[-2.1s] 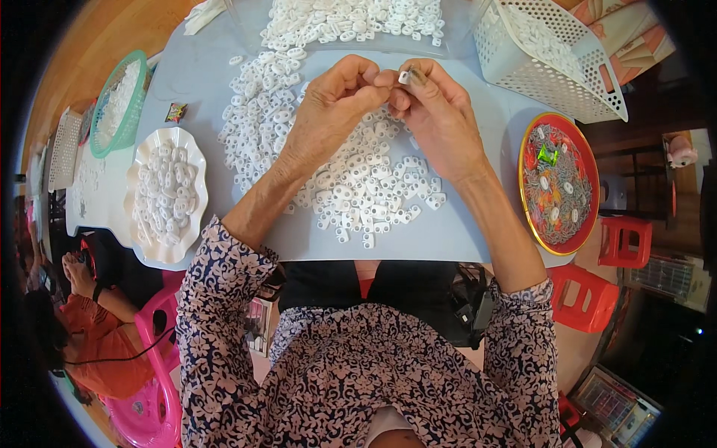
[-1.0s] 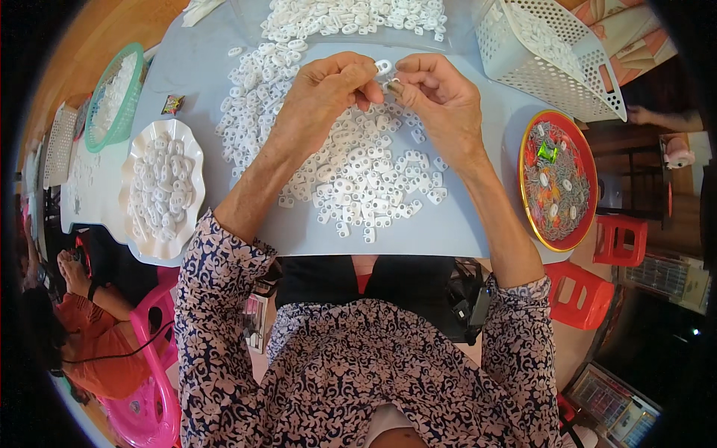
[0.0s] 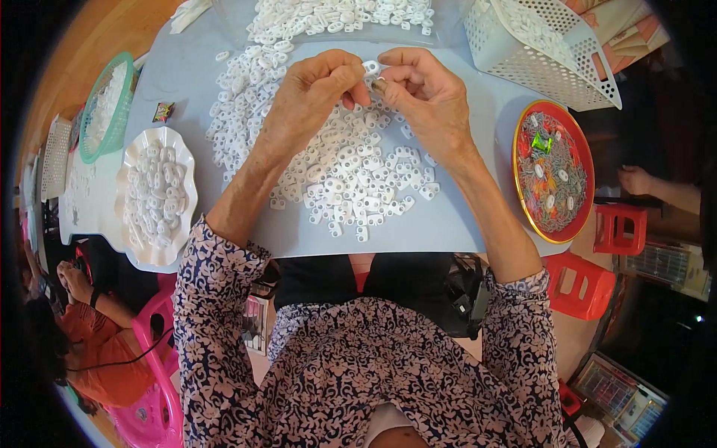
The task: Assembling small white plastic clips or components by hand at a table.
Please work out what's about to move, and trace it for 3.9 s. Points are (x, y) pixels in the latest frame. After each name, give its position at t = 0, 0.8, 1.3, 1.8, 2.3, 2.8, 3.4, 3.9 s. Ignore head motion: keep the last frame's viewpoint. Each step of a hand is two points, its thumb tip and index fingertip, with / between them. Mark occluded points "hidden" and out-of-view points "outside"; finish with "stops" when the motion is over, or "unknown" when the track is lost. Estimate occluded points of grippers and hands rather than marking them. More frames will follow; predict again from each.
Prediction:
white oval two-hole plastic piece: (370, 67) (372, 73) (370, 74) (376, 77) (379, 82) (379, 82) (382, 77) (373, 78)
left hand: (356, 68)/(369, 80) (358, 75)/(352, 98) (355, 76)/(348, 99) (360, 77)/(358, 96) (364, 82)/(357, 99) (364, 82)/(358, 101) (368, 80)/(366, 102) (367, 89)/(363, 99)
right hand: (385, 87)/(383, 64) (383, 87)/(377, 66) (371, 95)/(374, 66) (370, 100)/(377, 70) (374, 99)/(385, 77) (374, 100)/(384, 81) (382, 91)/(380, 75) (382, 84)/(378, 80)

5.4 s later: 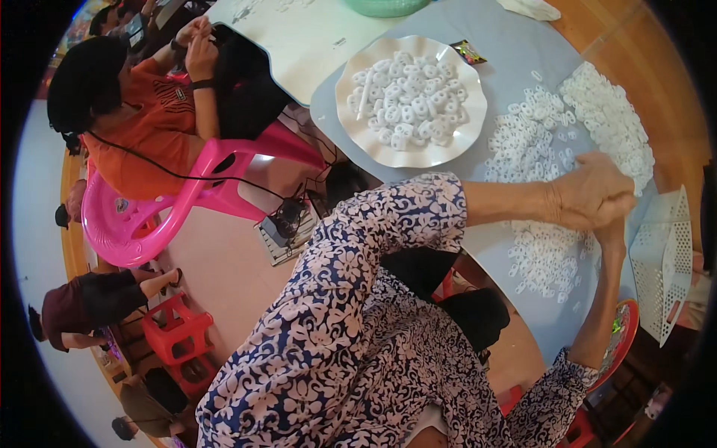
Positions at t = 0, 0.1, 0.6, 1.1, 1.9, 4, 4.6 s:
white rectangular two-hole plastic piece: hidden hidden hidden hidden (593, 179) (591, 164) (589, 171)
left hand: (625, 207)/(614, 205) (618, 192)/(611, 191) (587, 93)/(586, 115) (597, 118)/(587, 136) (588, 180)/(584, 187) (589, 166)/(582, 174) (589, 174)/(579, 183)
right hand: (583, 191)/(588, 170) (584, 197)/(589, 176) (589, 179)/(589, 170) (567, 175)/(567, 167) (599, 191)/(595, 186) (607, 194)/(607, 189) (606, 236)/(605, 234)

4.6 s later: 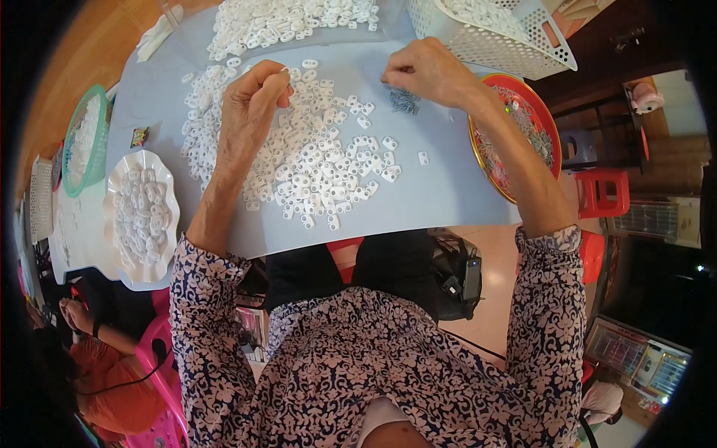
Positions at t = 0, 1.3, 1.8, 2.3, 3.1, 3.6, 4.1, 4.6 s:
white rectangular two-hole plastic piece: (285, 69) (319, 84) (316, 79) (322, 82) (325, 83) (320, 85) (312, 75) (311, 70)
left hand: (284, 73)/(292, 87) (314, 91)/(320, 100) (314, 88)/(322, 97) (321, 90)/(327, 98) (321, 94)/(327, 99) (318, 93)/(322, 101) (309, 82)/(317, 94) (298, 76)/(309, 86)
right hand: (396, 76)/(396, 74) (333, 78)/(326, 65) (333, 75)/(327, 66) (331, 75)/(329, 83) (335, 78)/(333, 86) (398, 54)/(397, 48) (401, 70)/(399, 67) (322, 70)/(318, 74)

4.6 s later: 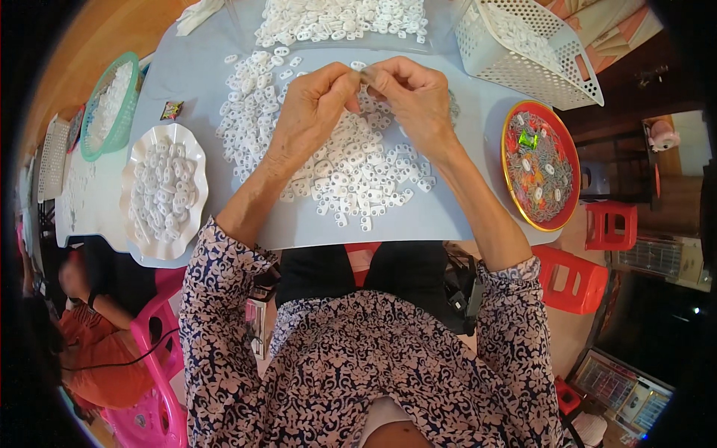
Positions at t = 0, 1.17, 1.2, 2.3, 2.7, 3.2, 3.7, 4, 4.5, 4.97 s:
white rectangular two-hole plastic piece: (361, 73) (386, 72) (385, 71) (370, 86) (371, 89) (371, 80) (375, 84) stops
white oval two-hole plastic piece: hidden (373, 81) (372, 79) (361, 73) (365, 77) (374, 71) (366, 68) (369, 73) (374, 71) (375, 76)
left hand: (348, 77)/(357, 89) (365, 86)/(369, 83) (366, 86)/(371, 84) (351, 64)/(359, 65) (361, 68)/(367, 69) (364, 68)/(368, 82) (360, 63)/(363, 81) (364, 64)/(358, 85) (362, 70)/(359, 92) (365, 69)/(366, 90)
right hand: (372, 75)/(366, 78) (391, 72)/(379, 71) (392, 72)/(380, 70) (378, 86)/(375, 66) (377, 92)/(373, 71) (379, 81)/(377, 72) (380, 85)/(379, 67) (378, 88)/(376, 68) (381, 86)/(379, 64) (374, 96)/(372, 68)

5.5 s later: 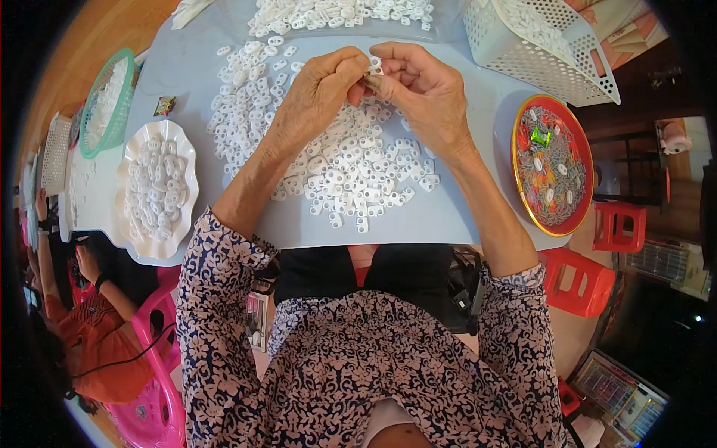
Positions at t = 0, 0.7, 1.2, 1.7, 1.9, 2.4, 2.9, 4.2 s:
right hand: (377, 78)/(373, 53) (383, 76)/(375, 55) (380, 74)/(373, 67) (383, 71)/(375, 76) (383, 70)/(374, 73) (381, 72)/(375, 74) (382, 75)/(381, 61) (370, 91)/(372, 61)

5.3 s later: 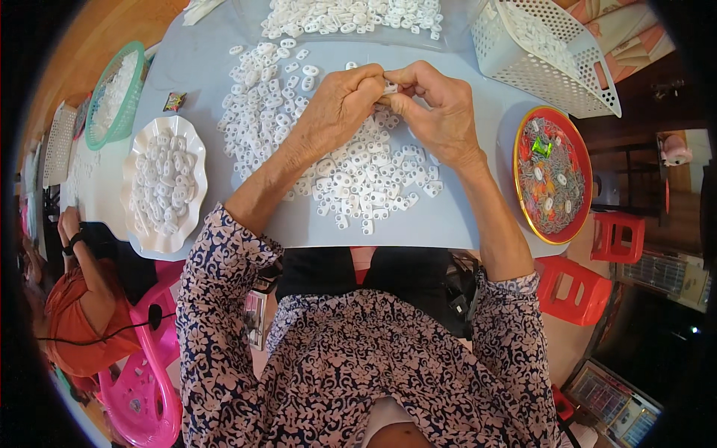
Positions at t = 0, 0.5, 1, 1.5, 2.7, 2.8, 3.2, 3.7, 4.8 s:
white rectangular two-hole plastic piece: (390, 90) (384, 78) (509, 7) hidden hidden hidden hidden hidden hidden
white oval two-hole plastic piece: (390, 85) (384, 74) (509, 4) hidden hidden hidden hidden hidden hidden
left hand: (375, 82)/(370, 100) (373, 80)/(370, 96) (336, 52)/(346, 63) (321, 39)/(336, 45) (362, 71)/(370, 81) (363, 71)/(371, 79) (365, 71)/(371, 81) (368, 76)/(371, 85) (371, 79)/(375, 90)
right hand: (382, 98)/(389, 84) (390, 84)/(382, 75) (511, 17)/(510, 9) (396, 74)/(391, 66) (379, 67)/(378, 72) (382, 64)/(380, 70) (434, 76)/(434, 80) (466, 101)/(462, 97) (446, 89)/(445, 88)

